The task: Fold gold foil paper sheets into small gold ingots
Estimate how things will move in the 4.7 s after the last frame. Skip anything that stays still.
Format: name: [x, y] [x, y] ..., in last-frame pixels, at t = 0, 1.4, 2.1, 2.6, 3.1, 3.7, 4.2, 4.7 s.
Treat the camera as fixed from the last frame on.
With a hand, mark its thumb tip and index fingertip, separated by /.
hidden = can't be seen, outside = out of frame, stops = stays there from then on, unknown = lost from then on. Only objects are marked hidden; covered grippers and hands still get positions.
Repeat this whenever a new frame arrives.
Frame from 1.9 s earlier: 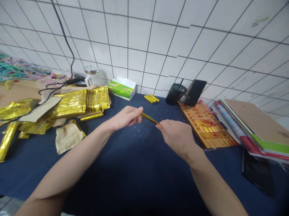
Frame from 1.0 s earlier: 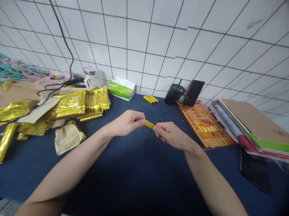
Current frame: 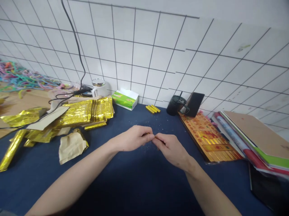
left hand: [153, 137]/[148, 144] [154, 139]/[149, 145] [152, 131]/[146, 140] [153, 136]/[146, 142] [150, 130]/[144, 137] [152, 129]/[147, 131] [152, 131]/[151, 126] [150, 132]/[151, 124]
right hand: [152, 140]/[158, 149] [154, 141]/[161, 150] [157, 139]/[159, 140] [153, 141]/[159, 149] [156, 138]/[160, 145] [158, 135]/[154, 139] [160, 130]/[160, 143] [159, 130]/[159, 135]

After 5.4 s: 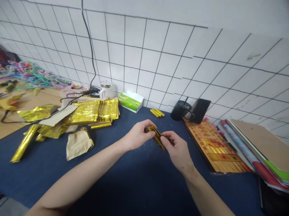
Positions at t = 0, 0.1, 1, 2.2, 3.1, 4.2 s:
folded gold foil ingot: [156, 136] [156, 136] [157, 128] [162, 137] [160, 145] [163, 144]
left hand: [154, 133]/[156, 130] [155, 133]/[156, 130] [152, 124]/[151, 124] [159, 138]/[163, 138] [162, 140]/[162, 142] [157, 147]/[170, 148]
right hand: [161, 137]/[160, 138] [161, 137]/[160, 138] [168, 138]/[167, 136] [171, 135]/[170, 139] [168, 141]/[168, 141] [169, 135]/[172, 139]

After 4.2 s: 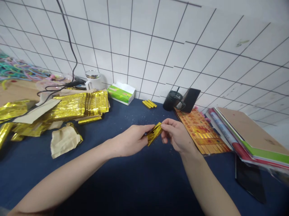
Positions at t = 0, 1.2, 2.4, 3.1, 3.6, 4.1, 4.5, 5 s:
folded gold foil ingot: [154, 133] [154, 132] [155, 125] [157, 126] [157, 125] [156, 125] [157, 125] [159, 125]
left hand: [147, 137]/[160, 137] [147, 140]/[157, 136] [147, 137]/[154, 121] [148, 138]/[158, 125] [150, 137]/[158, 121] [151, 138]/[159, 122] [152, 134]/[157, 119] [156, 131]/[151, 121]
right hand: [160, 124]/[163, 128] [160, 122]/[162, 126] [151, 129]/[159, 114] [153, 126]/[159, 117] [154, 126]/[159, 117] [152, 129]/[161, 112] [165, 123]/[162, 112] [168, 128]/[168, 121]

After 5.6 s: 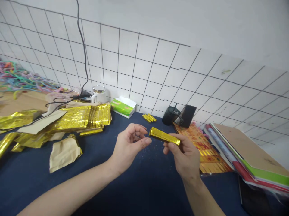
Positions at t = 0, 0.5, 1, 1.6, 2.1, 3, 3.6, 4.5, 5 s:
folded gold foil ingot: [165, 136] [158, 139] [158, 142] [159, 153] [157, 152] [155, 140] [154, 141] [157, 142] [157, 141]
left hand: [152, 138]/[145, 133] [150, 134]/[148, 134] [151, 140]/[150, 141] [154, 150]/[155, 151] [153, 149]/[157, 150] [154, 144]/[154, 129] [153, 140]/[152, 136] [150, 139]/[154, 135] [148, 139]/[151, 136]
right hand: [168, 143]/[169, 136] [160, 145]/[161, 139] [159, 148]/[159, 134] [162, 148]/[155, 140] [160, 150]/[150, 139] [160, 146]/[157, 137] [160, 146]/[157, 138] [166, 138]/[158, 140] [171, 144]/[161, 138]

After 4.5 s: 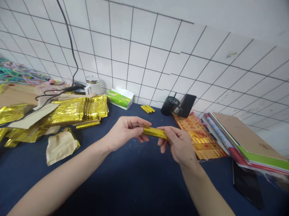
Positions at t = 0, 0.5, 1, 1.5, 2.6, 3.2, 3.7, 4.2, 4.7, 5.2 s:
folded gold foil ingot: [154, 133] [154, 132] [154, 134] [154, 134] [149, 130] [149, 130] [149, 129] [148, 127] [147, 127] [146, 124]
left hand: [147, 130]/[151, 126] [145, 130]/[148, 127] [146, 132]/[148, 130] [146, 132]/[150, 129] [148, 128]/[148, 125] [147, 126]/[146, 125] [145, 123]/[144, 124] [146, 123]/[145, 120] [143, 121]/[142, 122] [141, 115]/[142, 118]
right hand: [165, 128]/[156, 130] [169, 134]/[159, 128] [164, 136]/[158, 132] [162, 136]/[156, 132] [154, 132]/[150, 126] [154, 130]/[150, 128] [155, 128]/[150, 127] [155, 129]/[151, 124] [156, 128]/[150, 126] [154, 129]/[152, 127]

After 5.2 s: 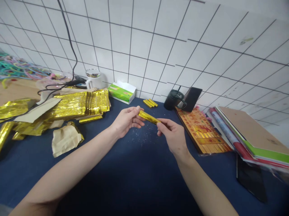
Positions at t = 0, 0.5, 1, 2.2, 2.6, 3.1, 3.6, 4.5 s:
folded gold foil ingot: [149, 118] [148, 116] [152, 118] [158, 119] [155, 122] [154, 123] [147, 120] [153, 102]
left hand: [144, 109]/[145, 112] [146, 114]/[139, 109] [149, 116]/[144, 118] [150, 119]/[149, 117] [154, 124]/[153, 119] [152, 122]/[151, 121] [140, 111]/[143, 118] [145, 126]/[146, 129]
right hand: [157, 123]/[156, 121] [159, 123]/[162, 121] [162, 123]/[161, 125] [166, 120]/[164, 120] [163, 120]/[161, 121] [162, 121]/[162, 120] [153, 122]/[152, 121] [157, 104]/[158, 103]

